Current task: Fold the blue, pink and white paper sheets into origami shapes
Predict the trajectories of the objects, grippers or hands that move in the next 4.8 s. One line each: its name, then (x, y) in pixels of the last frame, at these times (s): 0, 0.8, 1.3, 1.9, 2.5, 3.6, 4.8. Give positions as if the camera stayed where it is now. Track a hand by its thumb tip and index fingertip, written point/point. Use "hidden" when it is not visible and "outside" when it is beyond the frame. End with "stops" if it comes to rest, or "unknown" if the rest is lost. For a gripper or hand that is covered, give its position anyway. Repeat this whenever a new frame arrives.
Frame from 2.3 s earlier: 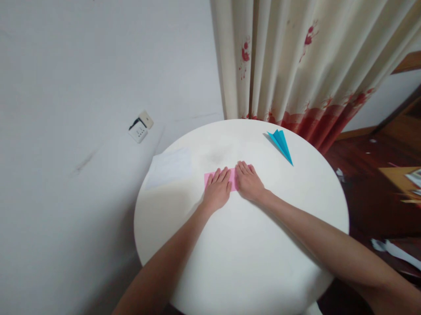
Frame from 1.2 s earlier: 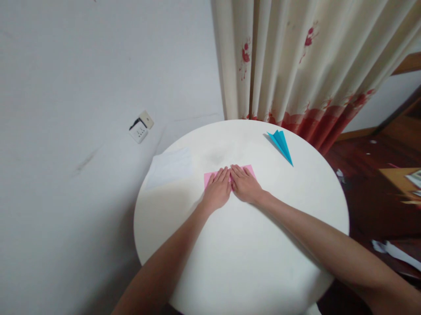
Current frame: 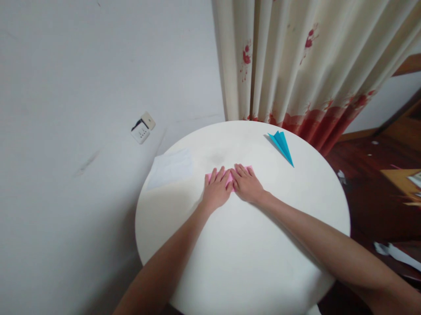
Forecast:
left hand: (230, 182)/(229, 171) (230, 182)/(219, 171) (232, 185)/(232, 173) stops
right hand: (234, 180)/(232, 169) (234, 180)/(232, 169) (238, 176)/(237, 166) (251, 165)/(250, 161) (244, 168)/(244, 159) (246, 184)/(244, 165) (241, 174)/(241, 164)

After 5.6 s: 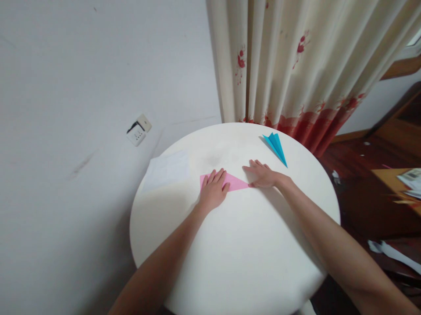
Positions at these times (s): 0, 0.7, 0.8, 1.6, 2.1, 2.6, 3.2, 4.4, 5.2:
right hand: (249, 187)/(243, 167) (234, 179)/(234, 170) (233, 182)/(233, 170) (234, 183)/(232, 170) (234, 183)/(232, 171) (235, 183)/(231, 170) (235, 183)/(232, 170) (234, 182)/(232, 170) (236, 179)/(233, 169)

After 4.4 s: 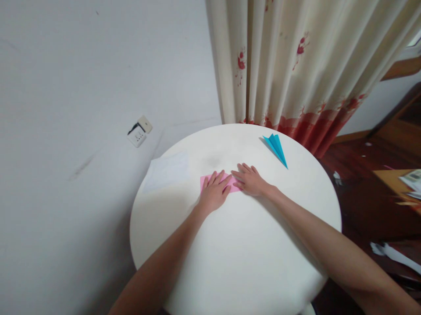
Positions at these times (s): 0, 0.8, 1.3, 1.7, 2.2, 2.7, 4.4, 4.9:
pink origami paper: (229, 183) (227, 183) (228, 183) (231, 185) (230, 186) (231, 188) (232, 171) (234, 172)
left hand: (229, 186)/(231, 176) (228, 185)/(226, 173) (228, 185)/(227, 173) (230, 187)/(233, 177) (235, 193)/(231, 175) (240, 197)/(232, 173) (215, 172)/(210, 163) (219, 172)/(219, 166)
right hand: (235, 184)/(232, 172) (236, 180)/(233, 170) (250, 186)/(242, 169) (241, 173)/(236, 171) (238, 184)/(233, 176) (235, 184)/(235, 184) (239, 164)/(240, 160) (241, 162)/(243, 158)

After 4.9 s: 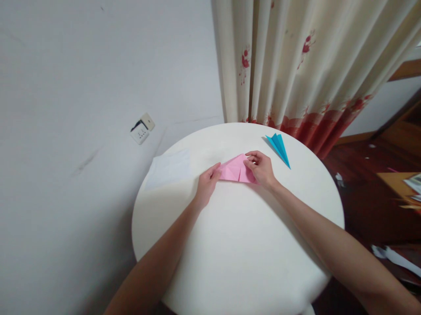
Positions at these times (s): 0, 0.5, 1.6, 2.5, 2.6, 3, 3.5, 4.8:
pink origami paper: (237, 170) (236, 175) (235, 185) (230, 180) (229, 180) (227, 180) (230, 181) (238, 184)
left hand: (221, 170)/(221, 164) (230, 182)/(228, 185) (231, 186)/(237, 176) (228, 184)/(230, 171) (228, 183)/(230, 171) (225, 180)/(225, 170) (228, 186)/(230, 173) (229, 184)/(231, 171)
right hand: (244, 160)/(246, 156) (239, 165)/(241, 162) (238, 174)/(236, 176) (232, 183)/(230, 171) (232, 183)/(230, 171) (229, 185)/(229, 172) (227, 188)/(229, 171) (254, 179)/(248, 177)

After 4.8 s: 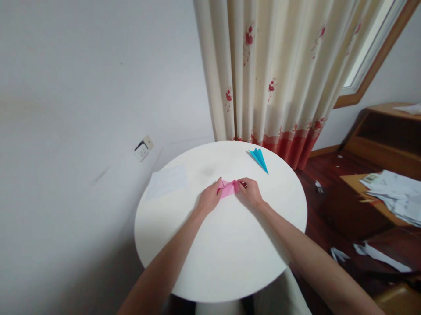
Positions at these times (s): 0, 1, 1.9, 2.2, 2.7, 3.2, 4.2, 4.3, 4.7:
left hand: (221, 189)/(221, 178) (220, 184)/(223, 188) (227, 193)/(226, 183) (226, 194)/(225, 182) (220, 182)/(221, 180) (219, 182)/(219, 176) (223, 185)/(224, 185) (226, 187)/(227, 189) (229, 188)/(229, 193)

